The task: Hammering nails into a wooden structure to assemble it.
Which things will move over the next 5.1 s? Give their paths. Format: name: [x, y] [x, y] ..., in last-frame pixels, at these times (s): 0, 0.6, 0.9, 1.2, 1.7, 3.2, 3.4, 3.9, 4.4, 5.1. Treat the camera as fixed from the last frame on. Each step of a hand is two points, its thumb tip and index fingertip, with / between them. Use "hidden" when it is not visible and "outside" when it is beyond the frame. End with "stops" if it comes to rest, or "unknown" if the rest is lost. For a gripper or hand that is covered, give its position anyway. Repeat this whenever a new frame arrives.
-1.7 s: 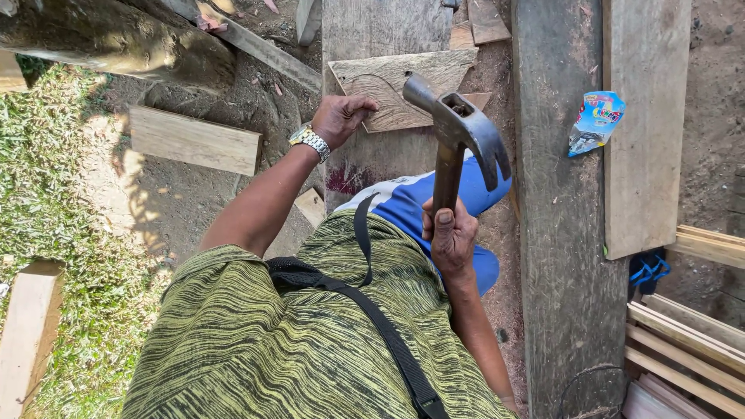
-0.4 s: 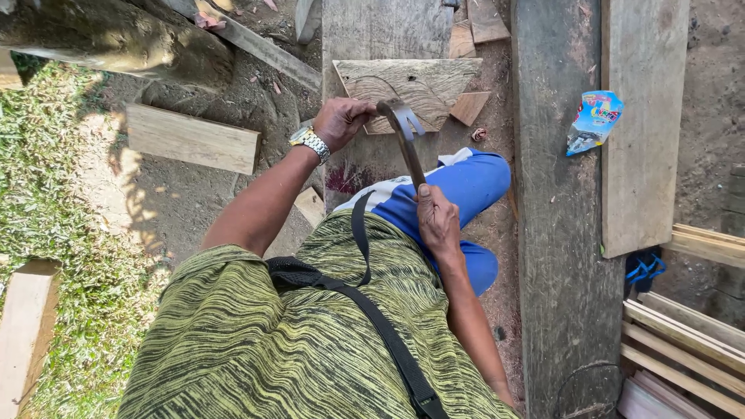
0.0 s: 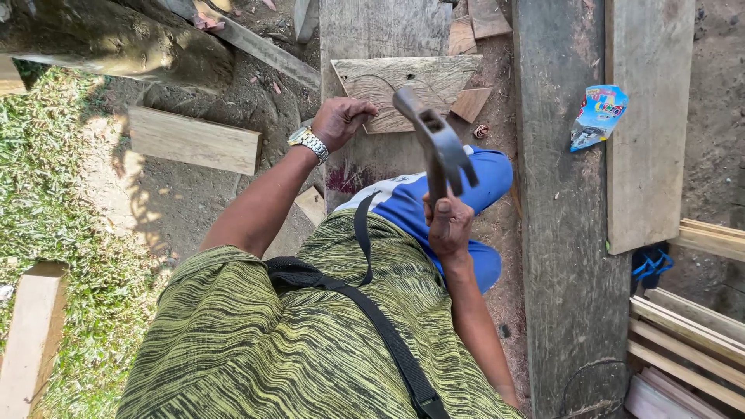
claw hammer: [435, 151] [440, 148] [453, 153] [459, 149] [459, 106] [455, 117] [480, 110] [422, 94] [503, 210] [567, 204]
trapezoid wooden board: [402, 91] [402, 91] [420, 93] [373, 35] [371, 14] [362, 10] [361, 4] [357, 3] outside outside
left hand: [368, 115]/[375, 110] [364, 81]/[364, 56] [369, 79]/[371, 70] [335, 77]/[334, 70] [362, 96]/[349, 40] [359, 94]/[347, 44] [360, 94]/[347, 43] [361, 94]/[346, 44] [358, 83]/[351, 57] [437, 18]/outside
right hand: [445, 201]/[427, 201] [447, 195]/[429, 208] [458, 200]/[436, 213] [460, 199]/[439, 211] [447, 166]/[440, 182] [442, 161]/[454, 165] [457, 158]/[464, 162] [421, 141]/[432, 143] [466, 237]/[464, 254] [534, 223]/[529, 240]

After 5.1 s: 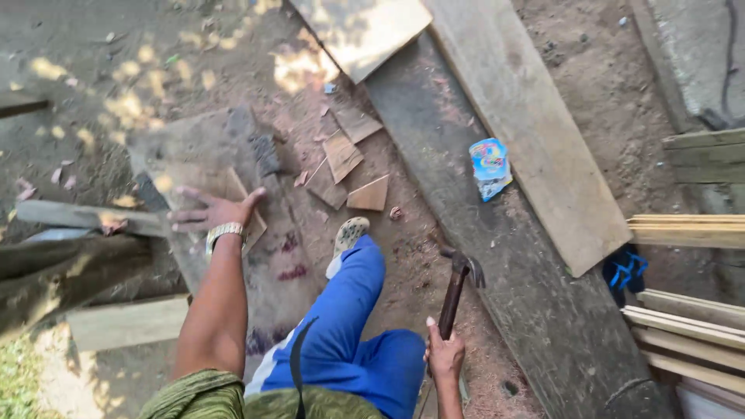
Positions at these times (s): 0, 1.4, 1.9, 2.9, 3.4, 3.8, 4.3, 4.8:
claw hammer: [455, 291] [577, 131] outside hidden hidden hidden outside outside
trapezoid wooden board: [221, 209] outside outside hidden hidden hidden outside outside
left hand: [262, 191]/[174, 190] outside outside unknown
right hand: [430, 321]/[433, 337] [589, 148]/[600, 168] outside unknown

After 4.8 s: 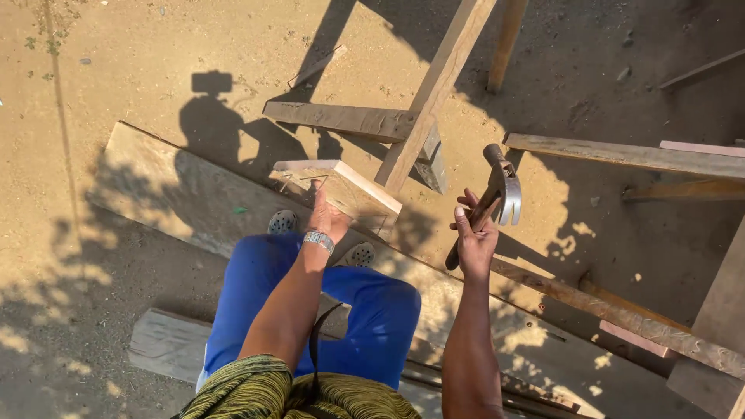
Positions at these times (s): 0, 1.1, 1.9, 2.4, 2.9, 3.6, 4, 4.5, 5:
claw hammer: [487, 200] [447, 191] [440, 189] [440, 189] [442, 188] [442, 186] [454, 213] [402, 247] [404, 255]
trapezoid wooden board: [340, 190] [367, 136] [373, 140] [379, 149] [379, 147] [374, 141] [374, 134] stops
left hand: [314, 180]/[337, 171] [355, 149]/[382, 128] [357, 145]/[387, 129] [368, 156]/[391, 133] [372, 151]/[398, 133] [380, 154]/[400, 136] [390, 151]/[398, 136] [387, 153]/[402, 137] [387, 156]/[403, 138]
right hand: [460, 208]/[468, 191] [424, 188]/[434, 175] [416, 181]/[428, 170] [419, 181]/[429, 170] [419, 180]/[429, 169] [419, 180]/[428, 169] [431, 207]/[435, 200] [418, 228]/[426, 244] [422, 232]/[429, 247]

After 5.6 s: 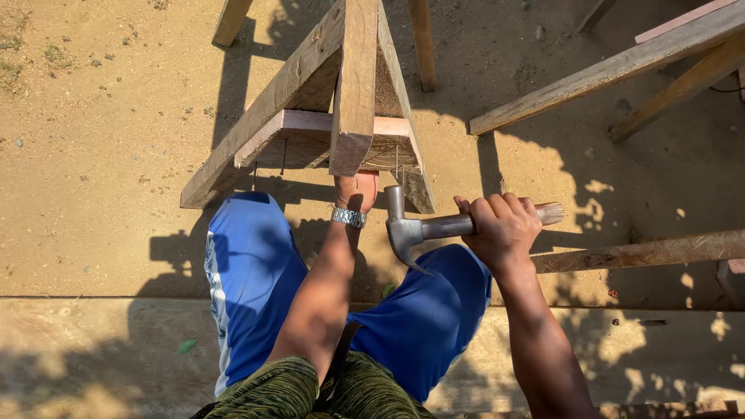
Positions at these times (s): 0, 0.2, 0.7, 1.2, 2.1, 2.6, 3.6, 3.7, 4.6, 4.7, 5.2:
claw hammer: [445, 227] [445, 267] [527, 201] outside outside [167, 60] [204, 117] [205, 117] [212, 115] [211, 114] [210, 104]
trapezoid wooden board: [321, 139] [319, 140] [319, 150] [311, 144] [310, 123] [300, 106] [300, 118] [301, 117] [299, 114] [300, 114] [303, 107]
left hand: [347, 156]/[358, 134] [341, 159]/[354, 134] [343, 168]/[353, 157] [314, 157]/[331, 145] [359, 125]/[318, 153] [338, 106]/[311, 132] [288, 108]/[278, 139] [291, 110]/[281, 140] [287, 108]/[283, 140] [290, 105]/[285, 138] [288, 113]/[292, 138]
right hand: [460, 196]/[483, 219] [447, 222]/[473, 236] [511, 169]/[518, 183] [700, 199]/[730, 228] outside [210, 56]/[211, 65] [247, 117]/[232, 102] [247, 117]/[236, 103] [246, 111]/[239, 98] [245, 110]/[239, 100] [243, 102]/[244, 82]

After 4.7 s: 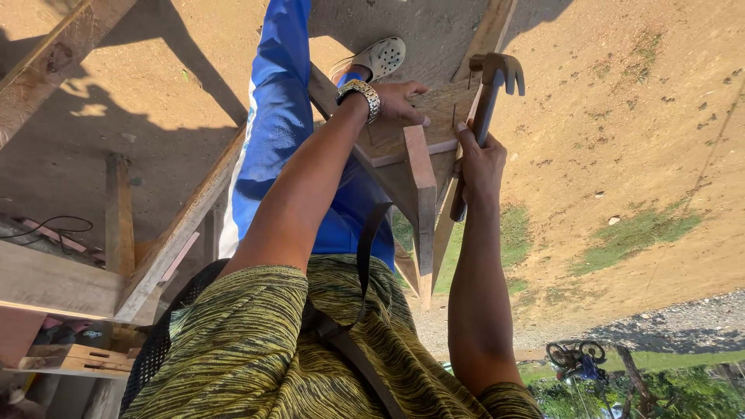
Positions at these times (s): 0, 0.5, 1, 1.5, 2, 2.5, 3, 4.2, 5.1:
claw hammer: [483, 114] [484, 123] [483, 119] [487, 119] [489, 106] [493, 114] [552, 111] [530, 88] outside
left hand: [428, 127]/[426, 86] [428, 117]/[420, 88] [440, 98]/[418, 83] [440, 102]/[418, 89] [444, 105]/[417, 83] [453, 104]/[428, 87] [453, 102]/[433, 86] [447, 96]/[433, 85] [450, 106]/[437, 93]
right hand: [460, 125]/[463, 124] [462, 132]/[461, 141] [463, 129]/[462, 137] [465, 130]/[465, 130] [463, 122]/[465, 123] [484, 127]/[473, 135] [542, 160]/[576, 145] [570, 103]/[569, 90] outside

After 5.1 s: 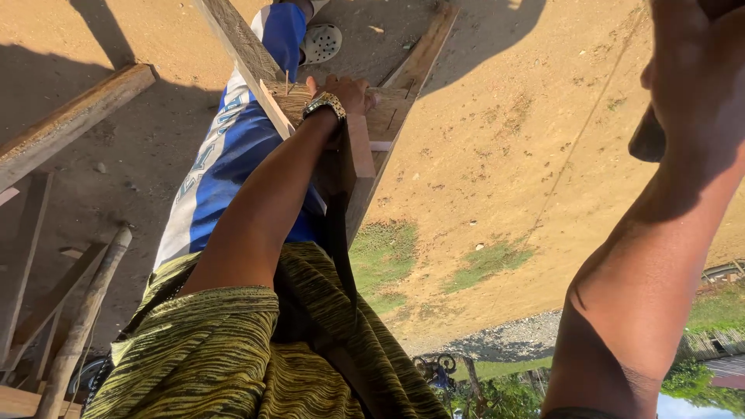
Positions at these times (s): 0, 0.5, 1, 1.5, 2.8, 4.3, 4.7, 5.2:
claw hammer: [654, 126] [624, 17] [513, 78] [467, 127] [653, 163] [609, 107] [439, 139] [439, 143]
trapezoid wooden board: [338, 114] [342, 102] [343, 115] [340, 134] [335, 116] [331, 121] stops
left hand: [379, 104]/[367, 90] [373, 100]/[365, 93] [373, 109]/[365, 93] [375, 110]/[367, 92] [367, 103]/[365, 99] [362, 98]/[364, 86] [358, 99]/[358, 89] [364, 104]/[369, 89]
right hand: [615, 42]/[632, 36] [595, 47]/[637, 2] [517, 123]/[538, 104] [482, 146]/[494, 134] [697, 85]/[687, 115] [572, 122]/[621, 98] [446, 168]/[458, 149] [453, 170]/[465, 160]

